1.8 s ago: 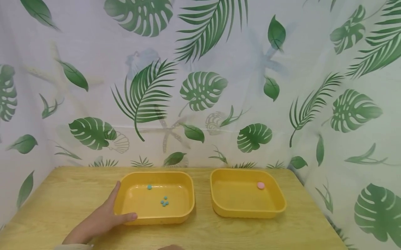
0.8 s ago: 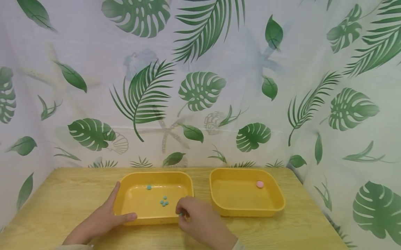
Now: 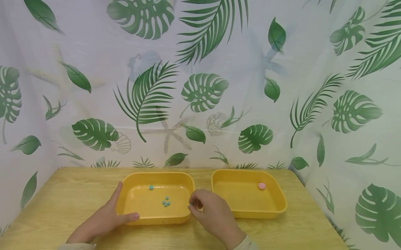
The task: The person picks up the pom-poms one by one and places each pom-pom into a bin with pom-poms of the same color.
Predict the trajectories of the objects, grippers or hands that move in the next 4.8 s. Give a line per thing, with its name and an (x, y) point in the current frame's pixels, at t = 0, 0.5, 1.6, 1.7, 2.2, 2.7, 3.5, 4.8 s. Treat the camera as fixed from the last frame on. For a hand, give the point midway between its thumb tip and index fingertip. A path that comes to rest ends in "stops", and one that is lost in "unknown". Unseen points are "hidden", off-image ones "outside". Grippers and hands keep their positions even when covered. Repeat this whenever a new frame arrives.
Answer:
small blue pom-pom: hidden (189, 198) hidden hidden hidden hidden (175, 196) (175, 196)
right hand: (197, 200) (197, 193) (180, 183) (178, 185) (177, 192) (179, 191) (225, 197) (233, 202)

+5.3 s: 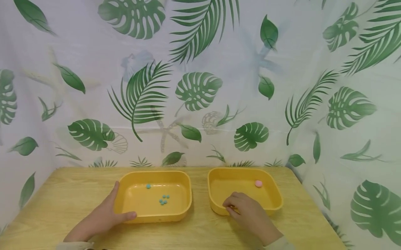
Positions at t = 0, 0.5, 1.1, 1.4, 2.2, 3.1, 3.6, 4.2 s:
yellow plastic bin: (153, 197) (139, 195) (135, 195) stops
yellow plastic bin: (245, 192) (245, 191) (239, 192) (231, 195) (227, 197) stops
left hand: (138, 190) (126, 189) (137, 178) (187, 196) (207, 194) stops
right hand: (229, 201) (229, 201) (224, 204) (216, 208) (238, 242) (231, 231) (226, 230) (225, 233)

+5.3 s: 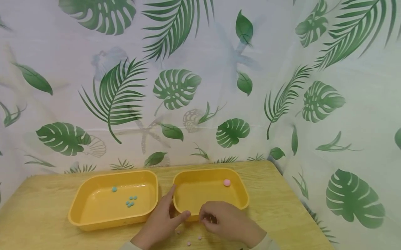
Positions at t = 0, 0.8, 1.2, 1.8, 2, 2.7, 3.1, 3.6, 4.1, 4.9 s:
small pink pom-pom: hidden (215, 195) (216, 193) hidden hidden hidden hidden (205, 195) stops
right hand: (207, 214) (222, 190) (222, 188) (217, 174) (215, 177) (212, 187) (210, 183) (216, 214) (212, 230) (209, 232)

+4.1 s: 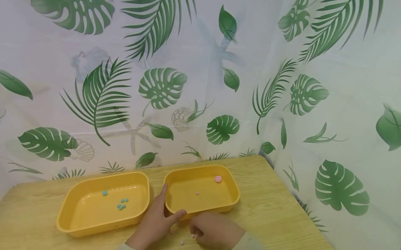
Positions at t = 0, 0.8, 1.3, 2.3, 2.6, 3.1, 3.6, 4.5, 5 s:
small pink pom-pom: (193, 235) (193, 235) (192, 235) hidden hidden hidden hidden hidden (197, 190)
right hand: (204, 228) (202, 230) (200, 226) (208, 198) (215, 188) (217, 182) (212, 172) (206, 187) (206, 181)

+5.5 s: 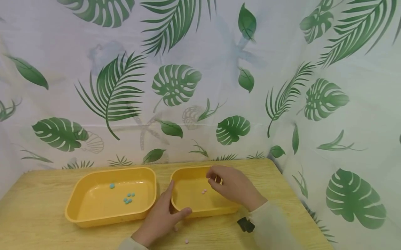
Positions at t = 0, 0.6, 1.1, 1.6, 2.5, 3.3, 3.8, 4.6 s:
small pink pom-pom: (186, 241) (186, 241) (186, 241) (186, 241) (186, 243) (189, 236) (191, 232) hidden
right hand: (214, 176) (212, 194) (201, 222) (193, 233) (193, 234) (195, 232) (198, 225) (222, 175)

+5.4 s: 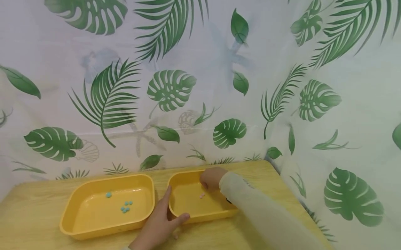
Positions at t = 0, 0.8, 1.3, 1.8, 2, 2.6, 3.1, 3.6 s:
small pink pom-pom: (175, 237) (175, 237) (175, 237) (175, 237) hidden hidden hidden (202, 207)
right hand: (216, 182) (212, 183) (201, 243) (186, 239) (185, 238) (188, 238) (193, 234) (207, 202)

